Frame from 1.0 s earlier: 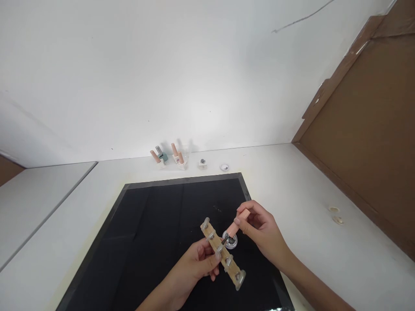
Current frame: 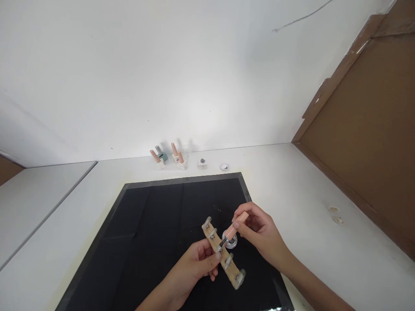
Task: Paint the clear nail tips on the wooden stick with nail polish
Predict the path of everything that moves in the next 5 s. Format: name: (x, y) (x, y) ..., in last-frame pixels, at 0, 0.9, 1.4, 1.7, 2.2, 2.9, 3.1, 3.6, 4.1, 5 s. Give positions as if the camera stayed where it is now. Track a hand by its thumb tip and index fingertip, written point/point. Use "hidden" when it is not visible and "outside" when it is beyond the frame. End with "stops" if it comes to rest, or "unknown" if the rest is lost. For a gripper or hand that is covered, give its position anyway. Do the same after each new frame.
right hand: (234, 220)/(236, 219) (233, 222)/(235, 220) (233, 221)/(235, 219) (235, 220)/(237, 220) (237, 225)/(239, 224) (238, 221)/(236, 217) (238, 222)/(235, 216) (241, 223)/(236, 223) (239, 225)/(233, 226) (241, 225)/(237, 230)

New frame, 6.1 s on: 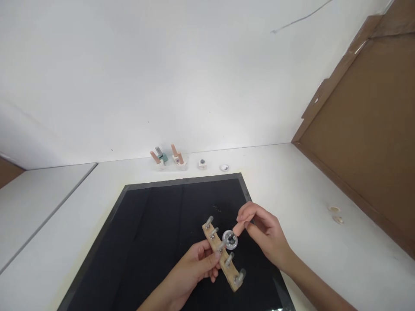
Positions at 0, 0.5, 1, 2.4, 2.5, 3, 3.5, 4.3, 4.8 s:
wooden stick with clear nail tips: (221, 255) (223, 255) (223, 256) (221, 251) (221, 252) (220, 253) (217, 247) stops
left hand: (226, 250)/(225, 254) (229, 251)/(226, 255) (226, 254)/(227, 257) (225, 248)/(223, 252) (225, 247)/(224, 251) (223, 246)/(222, 254) (218, 240)/(223, 242) (220, 240)/(222, 233) (220, 242)/(224, 233)
right hand: (245, 219)/(244, 225) (239, 227)/(236, 229) (242, 215)/(241, 219) (239, 209)/(236, 208) (238, 211)/(235, 209) (237, 211)/(239, 216) (244, 205)/(248, 220) (236, 215)/(242, 228) (236, 216)/(238, 227)

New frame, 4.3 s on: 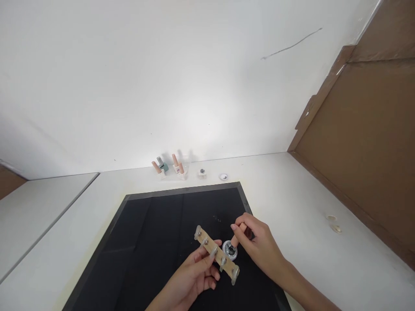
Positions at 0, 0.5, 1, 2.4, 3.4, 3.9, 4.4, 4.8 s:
left hand: (219, 250)/(221, 243) (219, 252)/(223, 243) (218, 255)/(221, 243) (221, 258)/(223, 244) (221, 255)/(224, 245) (221, 258)/(223, 245) (220, 255)/(223, 245) (220, 254)/(223, 244)
right hand: (234, 224)/(239, 237) (234, 226)/(236, 237) (239, 220)/(239, 230) (236, 221)/(235, 230) (234, 224)/(234, 233) (238, 219)/(238, 228) stops

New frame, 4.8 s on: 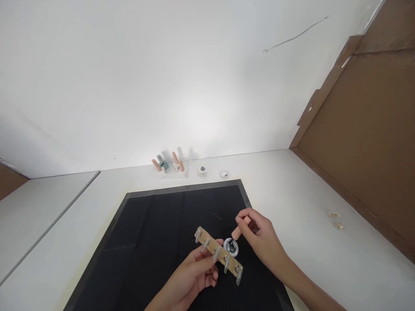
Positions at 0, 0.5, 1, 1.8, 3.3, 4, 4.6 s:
wooden stick with clear nail tips: (219, 253) (219, 253) (219, 253) (221, 257) (225, 263) (225, 262) (222, 261)
left hand: (221, 251)/(224, 241) (221, 254)/(224, 243) (221, 253)/(224, 242) (225, 258)/(228, 249) (226, 261)/(231, 264) (225, 262)/(230, 250) (223, 261)/(229, 250)

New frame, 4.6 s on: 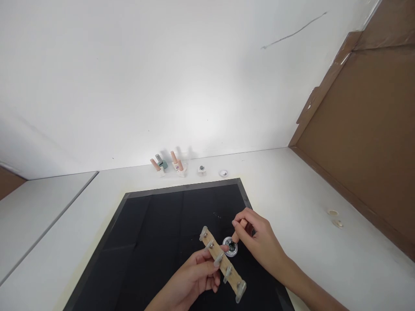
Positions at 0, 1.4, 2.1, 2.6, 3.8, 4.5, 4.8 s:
peach nail polish brush cap: (239, 231) (237, 234) (236, 235) (235, 238) (239, 241) (240, 238) (241, 226)
left hand: (223, 261)/(229, 250) (223, 259)/(224, 260) (223, 261)/(224, 261) (222, 261)/(223, 260) (222, 260)/(223, 259) (222, 260)/(225, 255) (223, 260)/(228, 251)
right hand: (234, 220)/(235, 231) (239, 222)/(235, 213) (239, 226)/(235, 218) (240, 232)/(237, 227) (245, 241)/(251, 236) (245, 235)/(253, 231) (243, 215)/(240, 211)

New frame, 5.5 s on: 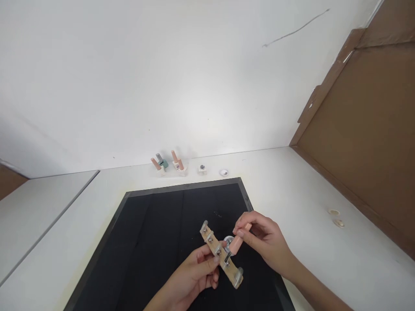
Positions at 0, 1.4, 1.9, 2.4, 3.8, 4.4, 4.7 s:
peach nail polish brush cap: (240, 238) (240, 239) (239, 239) (243, 231) (240, 240) (244, 231) (243, 225)
right hand: (237, 229)/(238, 232) (239, 227)/(241, 231) (237, 228)/(239, 232) (241, 220)/(242, 224) (238, 229)/(239, 233) (241, 220)/(242, 224) (242, 212)/(242, 219)

